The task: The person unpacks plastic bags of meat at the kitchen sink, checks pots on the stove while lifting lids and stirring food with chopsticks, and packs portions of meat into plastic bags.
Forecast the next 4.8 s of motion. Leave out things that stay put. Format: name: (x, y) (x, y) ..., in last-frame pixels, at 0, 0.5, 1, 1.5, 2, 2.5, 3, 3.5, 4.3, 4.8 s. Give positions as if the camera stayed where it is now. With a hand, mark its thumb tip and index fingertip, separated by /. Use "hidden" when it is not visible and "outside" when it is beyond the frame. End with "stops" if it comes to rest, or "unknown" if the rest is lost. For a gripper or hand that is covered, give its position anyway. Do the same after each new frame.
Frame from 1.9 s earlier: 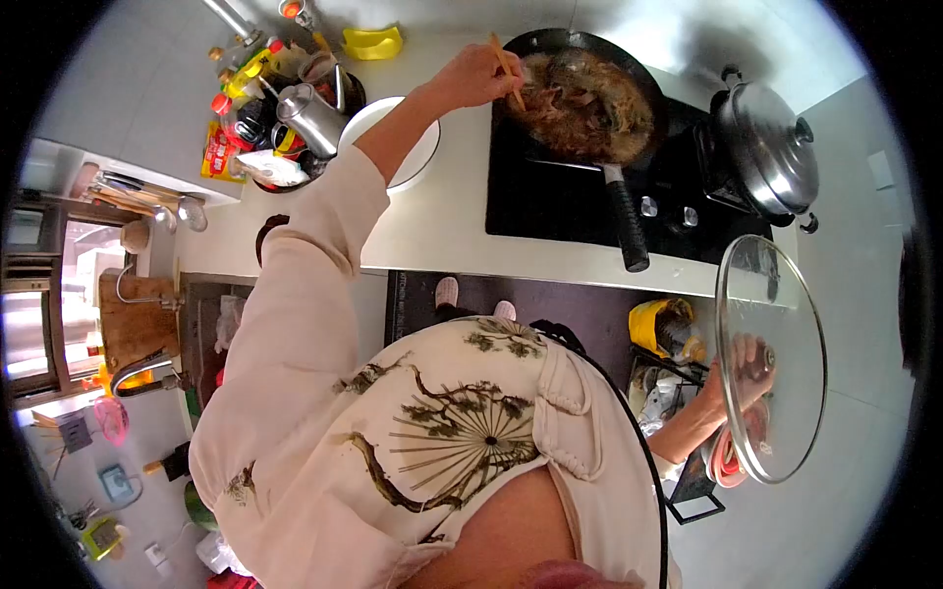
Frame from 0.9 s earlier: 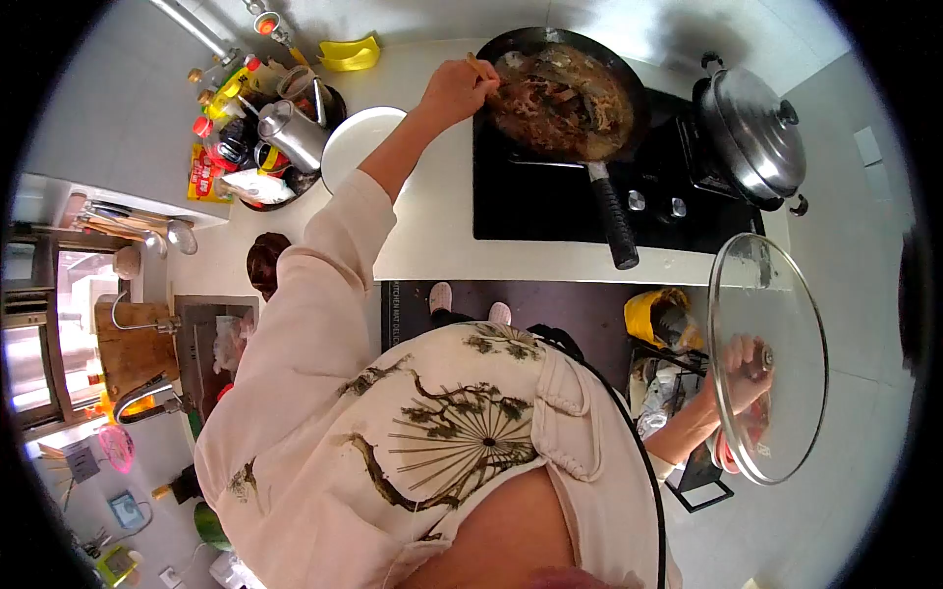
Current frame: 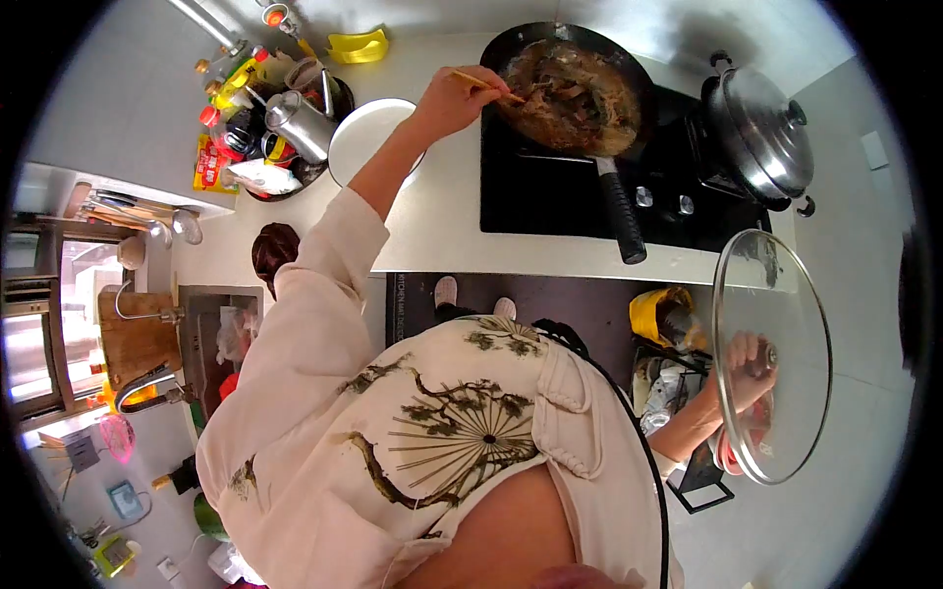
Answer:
wooden chopsticks: (488, 85) (474, 79) (487, 77) (495, 83) (492, 78) (488, 70) (434, 123) (323, 208) (314, 223) (339, 206)
glass wok lid: (772, 356) (771, 348) (773, 355) (773, 352) (773, 350) (774, 350) (807, 268) (652, 52) (559, 90) (565, 86)
left hand: (497, 89)/(500, 88) (487, 84)/(489, 83) (495, 79)/(498, 81) (504, 87)/(505, 86) (500, 80)/(499, 79) (500, 75)/(497, 72) (448, 120)/(451, 113) (326, 205)/(326, 193) (315, 221)/(316, 212) (332, 207)/(334, 196)
right hand: (776, 360)/(763, 343) (774, 353)/(762, 333) (777, 358)/(766, 336) (778, 356)/(767, 335) (779, 352)/(767, 339) (781, 352)/(769, 336) (818, 264)/(802, 258) (662, 26)/(667, 8) (564, 50)/(584, 36) (554, 52)/(581, 33)

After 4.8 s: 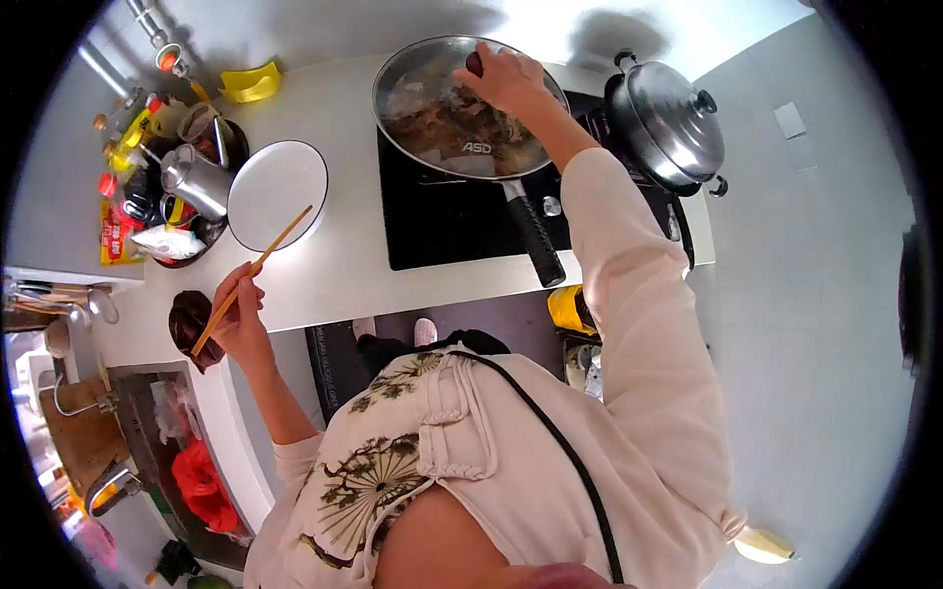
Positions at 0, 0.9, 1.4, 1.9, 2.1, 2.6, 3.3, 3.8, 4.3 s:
wooden chopsticks: (250, 277) (212, 271) (176, 352) (137, 475) (134, 521) (150, 532) hidden hidden hidden
left hand: (244, 279)/(243, 266) (218, 262)/(214, 253) (179, 333)/(176, 321) (136, 470)/(132, 468) (130, 517)/(128, 513) (144, 528)/(143, 522) unknown
right hand: (457, 75)/(485, 50) (648, 241)/(637, 223) (496, 273)/(477, 254) (238, 358)/(229, 347) (193, 384)/(187, 375) (178, 404)/(173, 398) (175, 406)/(173, 401) (175, 406)/(173, 401) (177, 415)/(176, 412)

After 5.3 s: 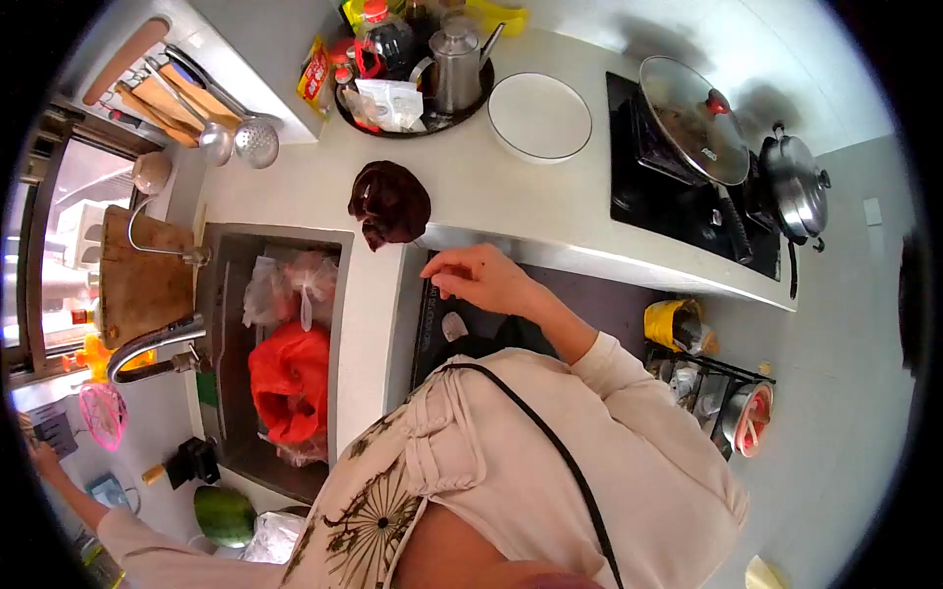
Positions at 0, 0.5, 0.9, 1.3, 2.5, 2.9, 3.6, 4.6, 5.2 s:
right hand: (439, 280)/(433, 280) (604, 266)/(602, 264) (726, 241)/(734, 227) (710, 224)/(719, 211) (711, 221)/(720, 214) (710, 212)/(721, 220) (659, 283)/(667, 286) (421, 417)/(424, 407) (339, 444)/(340, 434)

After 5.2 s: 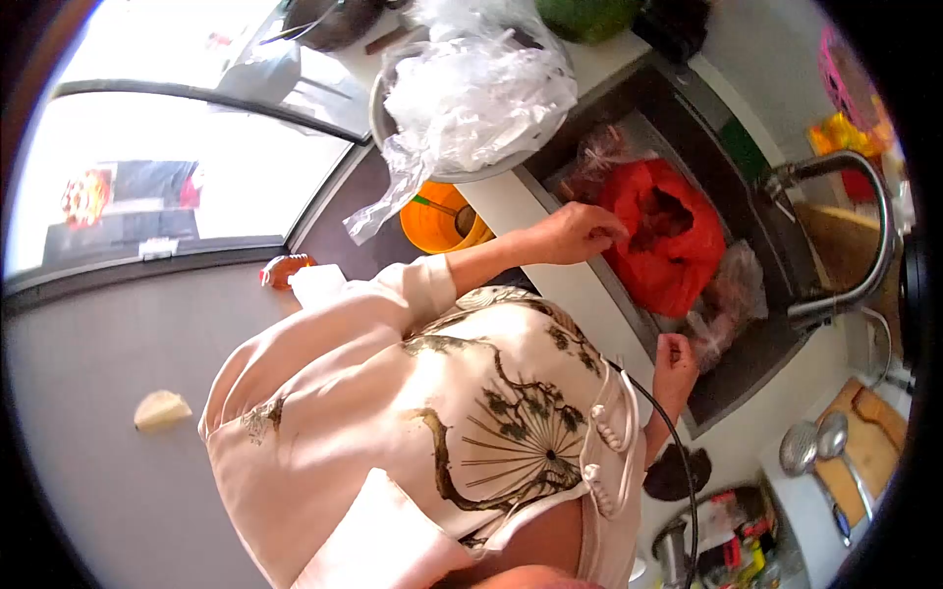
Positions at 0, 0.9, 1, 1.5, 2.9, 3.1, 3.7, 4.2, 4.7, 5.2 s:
clear plastic bag: hidden (545, 7) (545, 7) outside (739, 19) outside (768, 51) (756, 250) (781, 342) (854, 394)
crumpled pile of clear plastic bags: (471, 96) (471, 96) (471, 96) (471, 96) (471, 96) (471, 96) (584, 102) (561, 98) stops
left hand: (607, 243)/(621, 235) (459, 81)/(450, 49) (481, 30)/(466, 3) outside outside outside (522, 81)/(539, 52) (740, 179)/(744, 91) (763, 283)/(765, 243) (789, 326)/(819, 314)
right hand: (665, 337)/(667, 340) (688, 305)/(698, 291) (685, 263)/(703, 236) (724, 192)/(758, 157) (789, 170)/(870, 154) (656, 157)/(687, 83) (836, 119)/(827, 100) (780, 317)/(782, 309) (789, 433)/(799, 414) (819, 442)/(829, 434)

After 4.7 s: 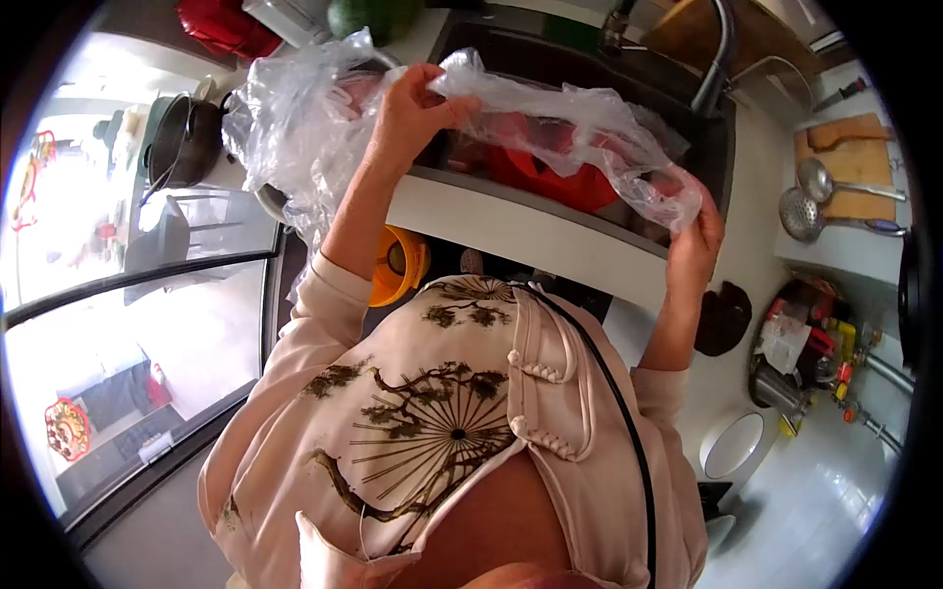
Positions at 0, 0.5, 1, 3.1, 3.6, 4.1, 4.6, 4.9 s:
clear plastic bag: (567, 130) (687, 80) (587, 153) (633, 222) (710, 214) (700, 210) (694, 217) (691, 222)
red plastic bag: (560, 174) (560, 174) (560, 174) (560, 174) (533, 143) (537, 134) (549, 136) (553, 136)
left hand: (474, 108)/(457, 83) (524, 106)/(525, 67) (494, 140)/(477, 89) (582, 277)/(601, 222) (572, 144)/(562, 117) (631, 129)/(612, 122) (573, 155)/(568, 145) (572, 135)/(577, 125)
right hand: (681, 192)/(670, 166) (710, 161)/(710, 141) (681, 204)/(682, 146) (737, 221)/(731, 202) (772, 288)/(784, 277) (756, 289)/(782, 266) (776, 279)/(769, 267) (771, 292)/(763, 274)

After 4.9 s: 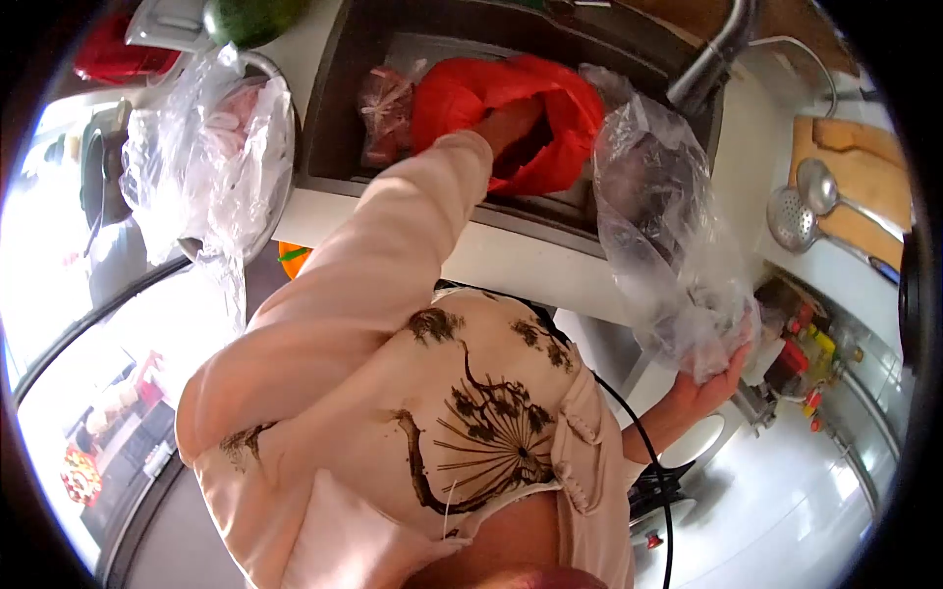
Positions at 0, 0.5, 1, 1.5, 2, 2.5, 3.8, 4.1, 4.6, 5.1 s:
clear plastic bag: (670, 236) (673, 236) (668, 220) (665, 283) (662, 307) (680, 336) (699, 297) (684, 297) stops
piece of raw meat: hidden hidden (498, 86) (644, 279) (629, 265) (634, 266) (668, 274) (641, 251) stops
piece of raw meat: hidden hidden hidden hidden hidden hidden (636, 258) (610, 240) stops
left hand: (534, 108)/(541, 95) (513, 118)/(512, 104) (511, 124)/(507, 97) (663, 269)/(683, 250) (517, 138)/(516, 126) (533, 116)/(534, 110) (604, 133)/(615, 144) (530, 124)/(528, 114) (538, 100)/(539, 93) (515, 132)/(512, 120)
right hand: (749, 345)/(745, 317) (747, 345)/(742, 318) (751, 307)/(745, 275) (746, 345)/(741, 303) (747, 396)/(754, 367) (761, 443)/(778, 404) (768, 368)/(773, 340) (761, 392)/(772, 362) (766, 411)/(768, 376) (767, 393)/(766, 353)

